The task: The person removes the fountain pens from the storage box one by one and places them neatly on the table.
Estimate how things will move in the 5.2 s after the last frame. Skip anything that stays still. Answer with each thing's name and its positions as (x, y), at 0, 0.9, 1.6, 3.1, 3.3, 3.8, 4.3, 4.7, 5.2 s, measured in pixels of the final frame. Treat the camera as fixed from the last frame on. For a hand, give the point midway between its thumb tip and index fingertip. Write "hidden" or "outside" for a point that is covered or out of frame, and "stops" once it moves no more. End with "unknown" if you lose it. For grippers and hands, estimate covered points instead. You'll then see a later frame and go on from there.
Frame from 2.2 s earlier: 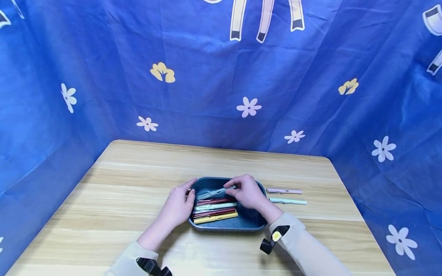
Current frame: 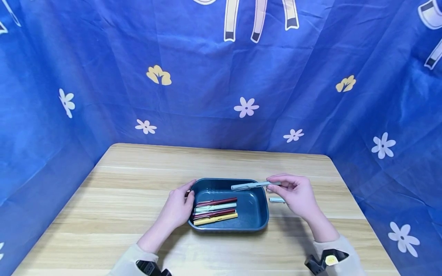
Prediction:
gray-blue fountain pen: (255, 185) (300, 194) (304, 205) (294, 213) stops
right hand: (258, 185) (292, 194) (298, 201) (289, 211) (289, 211) (289, 211) (289, 209) (287, 202) (274, 196)

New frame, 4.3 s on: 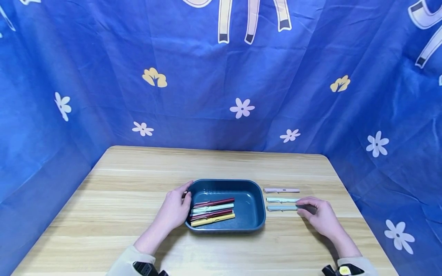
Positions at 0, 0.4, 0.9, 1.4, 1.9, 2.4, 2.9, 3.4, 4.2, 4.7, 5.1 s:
right hand: (286, 208) (283, 202) (270, 195) (251, 192) (239, 189) (225, 189) (216, 194) (210, 198) (210, 201) stops

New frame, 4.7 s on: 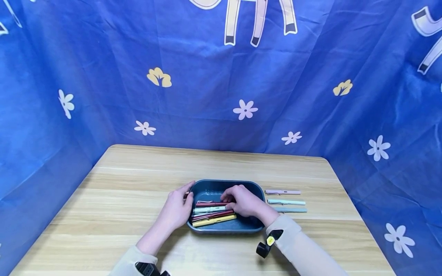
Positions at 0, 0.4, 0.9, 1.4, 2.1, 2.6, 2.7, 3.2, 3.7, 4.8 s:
dark red fountain pen: (215, 204) (216, 203) (217, 199) (220, 196) (230, 191) (241, 191) (245, 190) (262, 194) (277, 198) (303, 208)
right hand: (211, 204) (212, 203) (210, 199) (214, 195) (227, 190) (240, 190) (243, 190) (262, 195) (276, 201) (304, 213)

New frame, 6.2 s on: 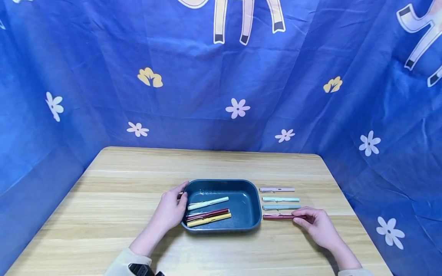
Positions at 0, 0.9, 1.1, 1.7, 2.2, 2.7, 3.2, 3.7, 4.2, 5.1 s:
right hand: (282, 219) (282, 219) (282, 219) (282, 217) (283, 215) (285, 210) (281, 205) (270, 201) (255, 197) (229, 192)

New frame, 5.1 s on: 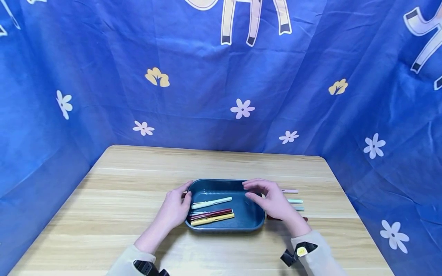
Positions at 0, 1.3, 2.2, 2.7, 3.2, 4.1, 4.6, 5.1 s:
pale green fountain pen: (212, 202) (212, 202) (211, 202) (212, 202) (214, 199) (230, 189) (242, 190) (255, 190)
right hand: (233, 192) (211, 197) (209, 201) (211, 200) (212, 196) (230, 186) (244, 187) (258, 189)

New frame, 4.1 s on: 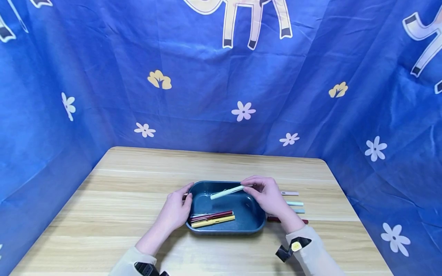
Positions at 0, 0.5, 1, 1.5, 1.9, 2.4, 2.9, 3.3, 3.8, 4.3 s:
pale green fountain pen: (231, 191) (243, 191) (256, 192) (270, 193) (282, 198) (290, 202) (295, 209) (295, 217) (292, 226) (291, 228)
right hand: (231, 187) (245, 189) (259, 190) (274, 194) (287, 199) (295, 204) (301, 211) (299, 218) (295, 226) (294, 230)

